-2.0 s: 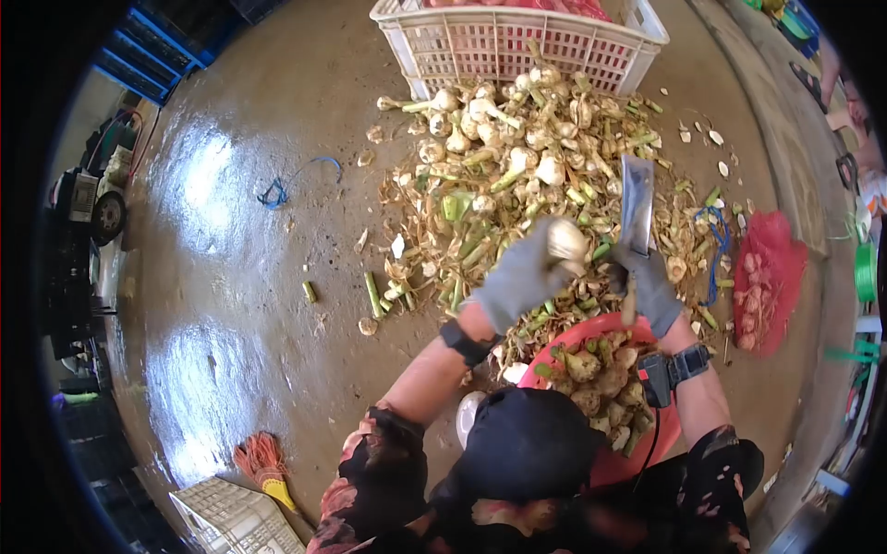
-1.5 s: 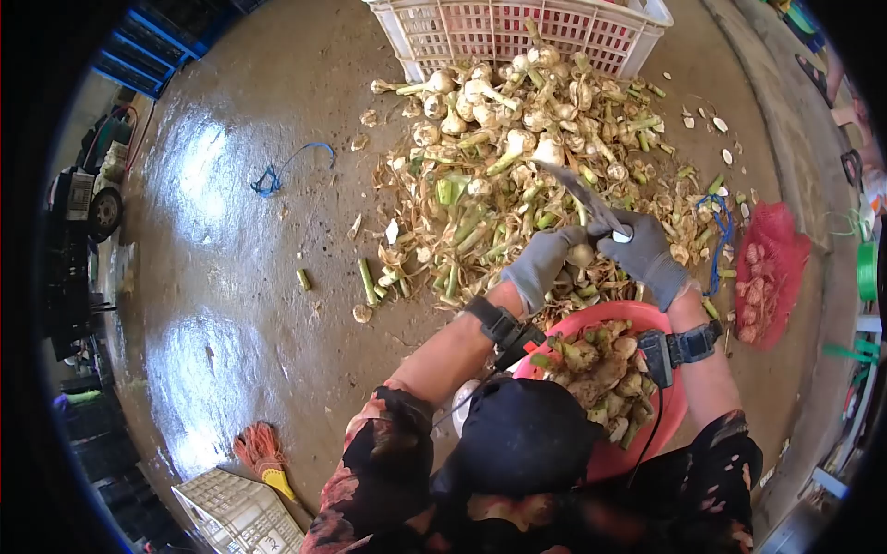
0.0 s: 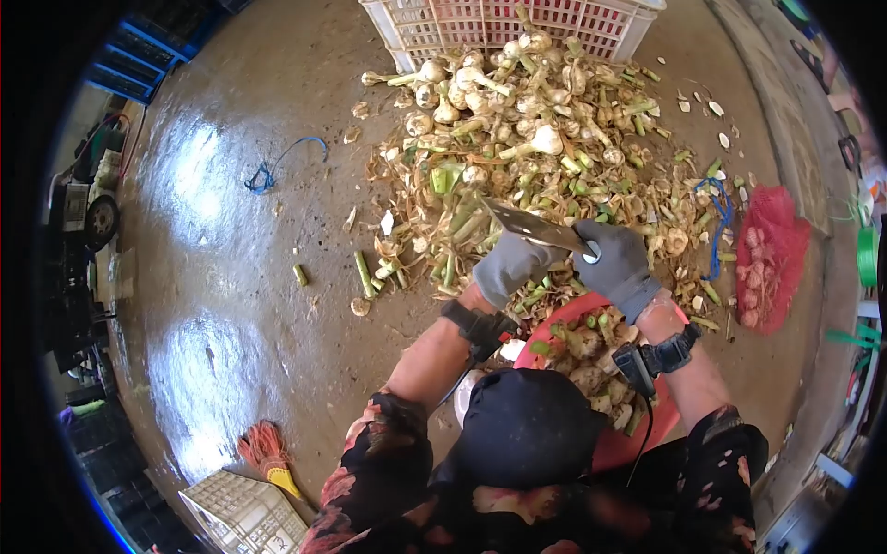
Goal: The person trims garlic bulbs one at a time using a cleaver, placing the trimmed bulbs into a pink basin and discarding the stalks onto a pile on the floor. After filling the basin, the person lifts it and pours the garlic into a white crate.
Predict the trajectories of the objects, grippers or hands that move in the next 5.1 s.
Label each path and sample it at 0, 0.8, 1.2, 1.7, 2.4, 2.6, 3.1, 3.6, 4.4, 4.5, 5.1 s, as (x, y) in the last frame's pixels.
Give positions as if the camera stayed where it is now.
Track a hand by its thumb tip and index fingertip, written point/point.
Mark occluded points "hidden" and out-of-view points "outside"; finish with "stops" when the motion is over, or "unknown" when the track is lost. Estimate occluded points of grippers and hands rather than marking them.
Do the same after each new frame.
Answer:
metal cleaver: (538, 230) (598, 178) (662, 208) (599, 193) (630, 228) (642, 171) (587, 193) (633, 234) (623, 213) (586, 215) (550, 224)
garlic bulb: (543, 241) (579, 242) (622, 374) hidden hidden hidden hidden hidden hidden hidden hidden
large garlic bulb: (547, 140) (547, 140) (547, 140) (570, 183) (547, 236) (615, 236) (567, 257) (600, 362) stops
garlic bulb: (470, 79) (470, 79) (470, 79) (470, 79) (470, 79) (470, 79) (470, 79) (479, 68) (513, 219) (512, 212) (530, 207)
left hand: (558, 256)/(573, 245) (573, 208)/(594, 218) (612, 238)/(605, 224) (573, 211)/(561, 190) (574, 260)/(571, 235) (594, 241)/(593, 195) (570, 219)/(579, 231) (494, 102)/(480, 86) (514, 201)/(524, 201) (501, 194)/(516, 193) (548, 238)/(543, 226)
right hand: (577, 247)/(578, 238) (594, 225)/(594, 216) (661, 243)/(669, 248) (614, 238)/(618, 240) (628, 245)/(633, 240) (622, 215)/(617, 206) (618, 226)/(617, 219) (641, 260)/(653, 267) (633, 245)/(634, 242) (616, 242)/(618, 237) (587, 233)/(585, 221)

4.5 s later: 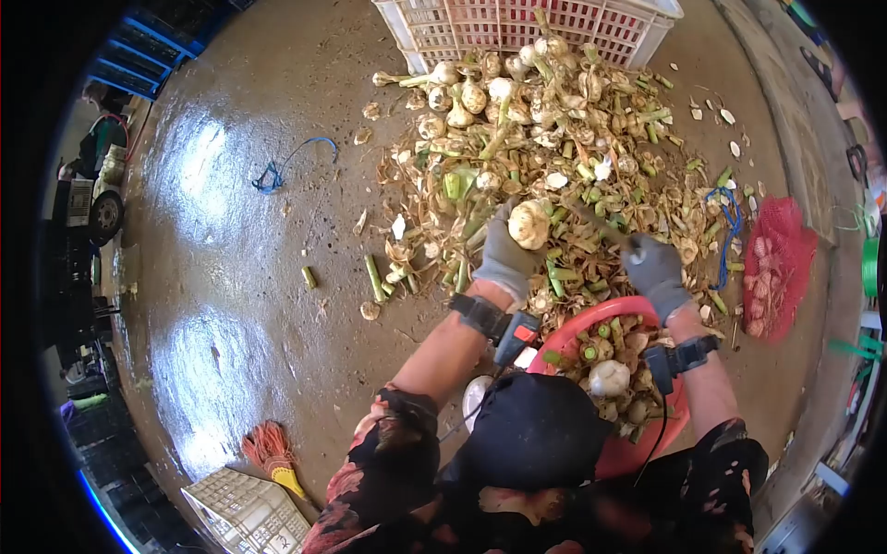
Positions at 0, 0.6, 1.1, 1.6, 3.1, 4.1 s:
metal cleaver: (600, 226) (564, 235) (667, 214) (618, 185) (612, 187) (628, 190)
garlic bulb: (529, 224) (549, 220) (643, 323) stops
garlic bulb: hidden hidden hidden (527, 139) (582, 262) (651, 361)
garlic bulb: (500, 90) (500, 90) (500, 90) (500, 90) (500, 90) (557, 159)
left hand: (517, 203)/(532, 202) (563, 248)/(558, 236) (599, 226)/(588, 208) (528, 187)/(522, 177) (589, 241)/(598, 238) (552, 191)/(542, 189)
right hand: (629, 254)/(632, 248) (601, 244)/(600, 232) (676, 243)/(682, 247) (627, 228)/(633, 237) (616, 238)/(609, 226) (628, 239)/(632, 247)

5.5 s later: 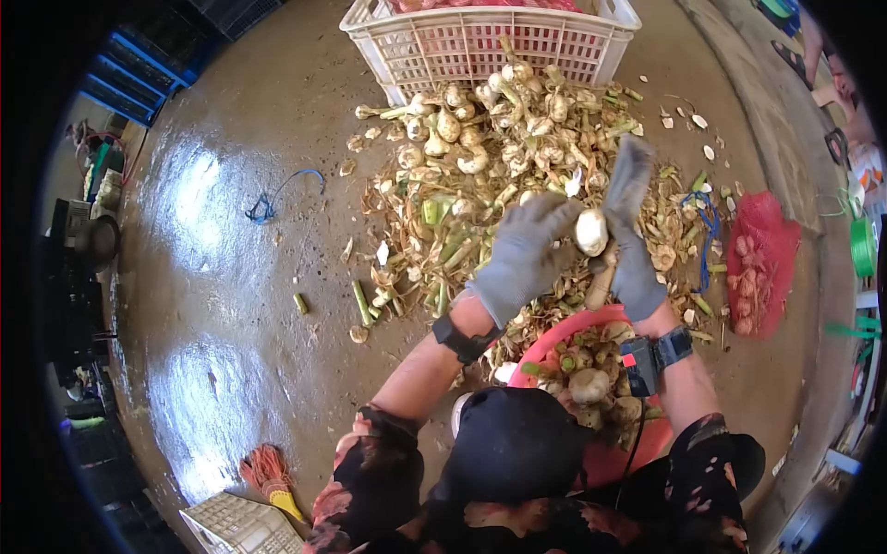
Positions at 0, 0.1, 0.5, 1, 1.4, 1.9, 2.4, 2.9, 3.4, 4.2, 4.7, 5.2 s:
metal cleaver: (626, 190) (648, 185) (638, 232) (618, 228) (546, 229) (546, 238) (524, 265) (618, 222) (611, 214) (523, 247) (629, 197) (593, 180)
garlic bulb: (592, 231) (593, 229) (614, 312) (617, 333) (617, 333) (617, 333) hidden hidden hidden hidden hidden hidden
garlic bulb: hidden hidden (529, 202) (484, 194) (531, 272) (529, 287) (513, 240) (516, 254) (627, 349) stops
large garlic bulb: (471, 159) (471, 159) (471, 159) (471, 159) (471, 159) (471, 159) (471, 159) (471, 159) (468, 160) (518, 254) (495, 265) (564, 238)
left hand: (570, 245)/(561, 202) (558, 228)/(551, 210) (614, 298)/(621, 291) (490, 197)/(496, 187) (533, 246)/(536, 250) (535, 254)/(541, 268) (525, 259)/(526, 257) (536, 265)/(543, 256) (460, 181)/(459, 173) (534, 273)/(538, 254) (525, 288)/(524, 247) (544, 215)/(580, 227)
right hand: (612, 216)/(590, 220) (608, 220)/(592, 218) (641, 270)/(646, 269) (622, 266)/(623, 269) (573, 252)/(577, 243) (577, 258)/(582, 254) (562, 270)/(567, 256) (616, 244)/(620, 243) (612, 256)/(618, 263) (555, 262)/(556, 254) (619, 236)/(620, 245) (592, 230)/(586, 216)

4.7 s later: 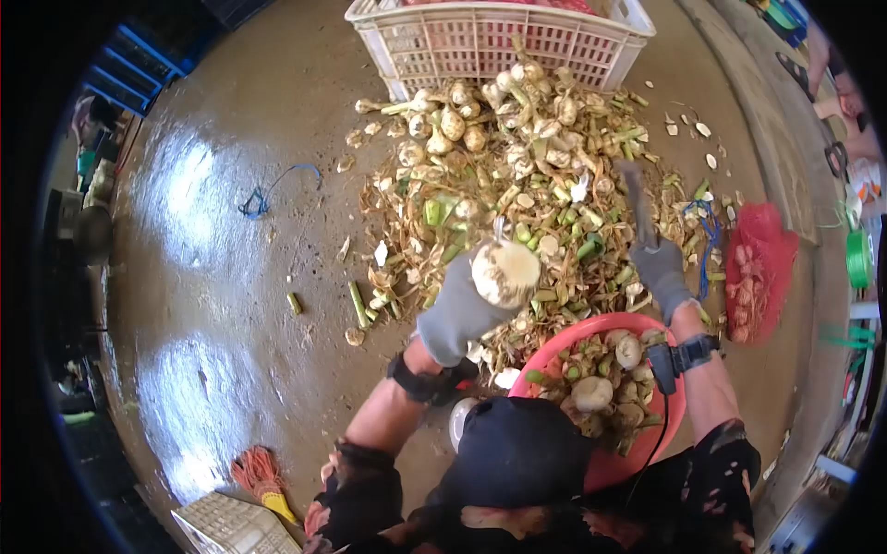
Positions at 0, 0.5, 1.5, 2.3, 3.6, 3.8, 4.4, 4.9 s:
metal cleaver: (638, 205) (606, 187) (706, 263) (714, 252) (712, 281) (708, 288) (696, 266) (664, 270)
large garlic bulb: (504, 273) (574, 245) (655, 345) stops
garlic bulb: hidden hidden (671, 285) (694, 277) (685, 370) (685, 370) (685, 370) hidden
garlic bulb: hidden hidden hidden (693, 303) (663, 310) (659, 311) (680, 254) (665, 255)
left hand: (536, 298)/(537, 255) (556, 222)/(591, 236) (656, 290)/(675, 297) (703, 268)/(709, 269) (673, 311)/(677, 311) (654, 304)/(662, 299) (683, 239)/(686, 253) (660, 275)/(664, 271)
right hand: (626, 244)/(626, 253) (603, 239)/(596, 224) (698, 295)/(695, 297) (726, 276)/(722, 274) (708, 309)/(707, 306) (703, 314)/(703, 310) (700, 290)/(700, 287) (692, 287)/(694, 278)

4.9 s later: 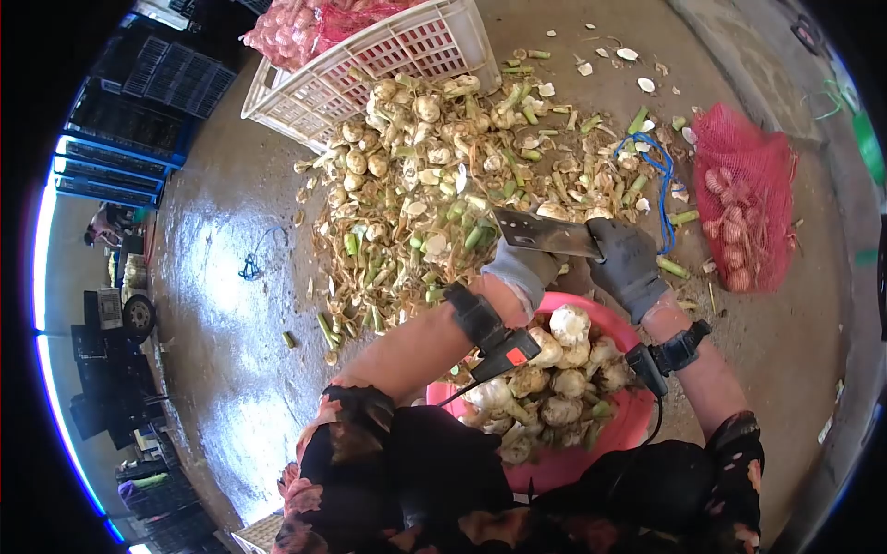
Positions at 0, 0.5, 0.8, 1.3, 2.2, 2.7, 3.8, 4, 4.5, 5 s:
metal cleaver: (546, 235) (648, 145) (563, 75) (498, 73) (437, 178) (453, 154) (378, 252) (349, 278) (391, 245) (523, 173)
garlic bulb: hidden hidden hidden (393, 97) (398, 137) stops
garlic bulb: hidden hidden hidden hidden (378, 257) (343, 274) (396, 234) (410, 223) (410, 227) (531, 347)
left hand: (557, 241)/(567, 234) (430, 131)/(406, 121) (378, 96)/(364, 105) (392, 109)/(374, 104) (353, 272)/(343, 235) (282, 276)/(313, 267) (365, 240)/(378, 236) (403, 259)/(405, 253) (396, 257)/(395, 248) (436, 257)/(419, 235)
right hand: (594, 244)/(596, 231) (646, 189)/(647, 193) (553, 109)/(549, 110) (479, 102)/(479, 100) (430, 234)/(447, 226) (459, 216)/(482, 211) (414, 265)/(419, 246) (390, 275)/(386, 260) (425, 245)/(421, 229) (549, 203)/(566, 201)

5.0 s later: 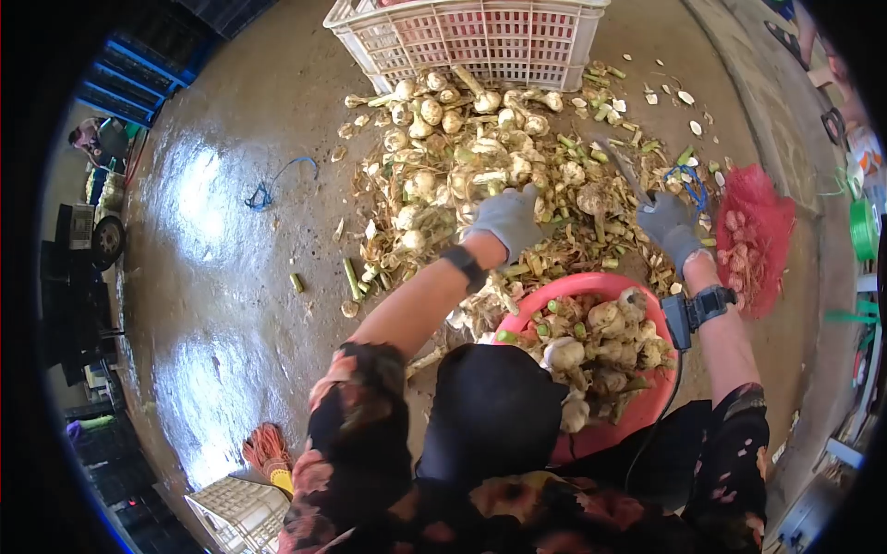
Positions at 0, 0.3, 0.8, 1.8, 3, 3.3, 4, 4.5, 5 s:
metal cleaver: (624, 173) (599, 182) (597, 191) (470, 216) (553, 176) (503, 209) (610, 140) (619, 185) (542, 180)
garlic bulb: hidden (509, 221) (504, 240) (483, 198) (602, 317) hidden hidden hidden hidden
garlic bulb: hidden hidden hidden hidden (532, 176) (504, 205) (562, 193) (599, 318) (598, 315)
left hand: (548, 221)/(527, 198) (510, 215)/(516, 205) (509, 225)/(514, 226) (493, 226)/(495, 213) (511, 220)/(504, 214) (517, 233)/(510, 209) (529, 195)/(509, 162) (569, 299)/(575, 273) (451, 180)/(461, 177)
right hand: (642, 203)/(649, 206) (619, 213)/(622, 210) (614, 219)/(616, 218) (523, 225)/(524, 214) (574, 229)/(577, 229) (550, 233)/(550, 223) (578, 183)/(562, 184) (636, 218)/(640, 220) (564, 215)/(573, 212)

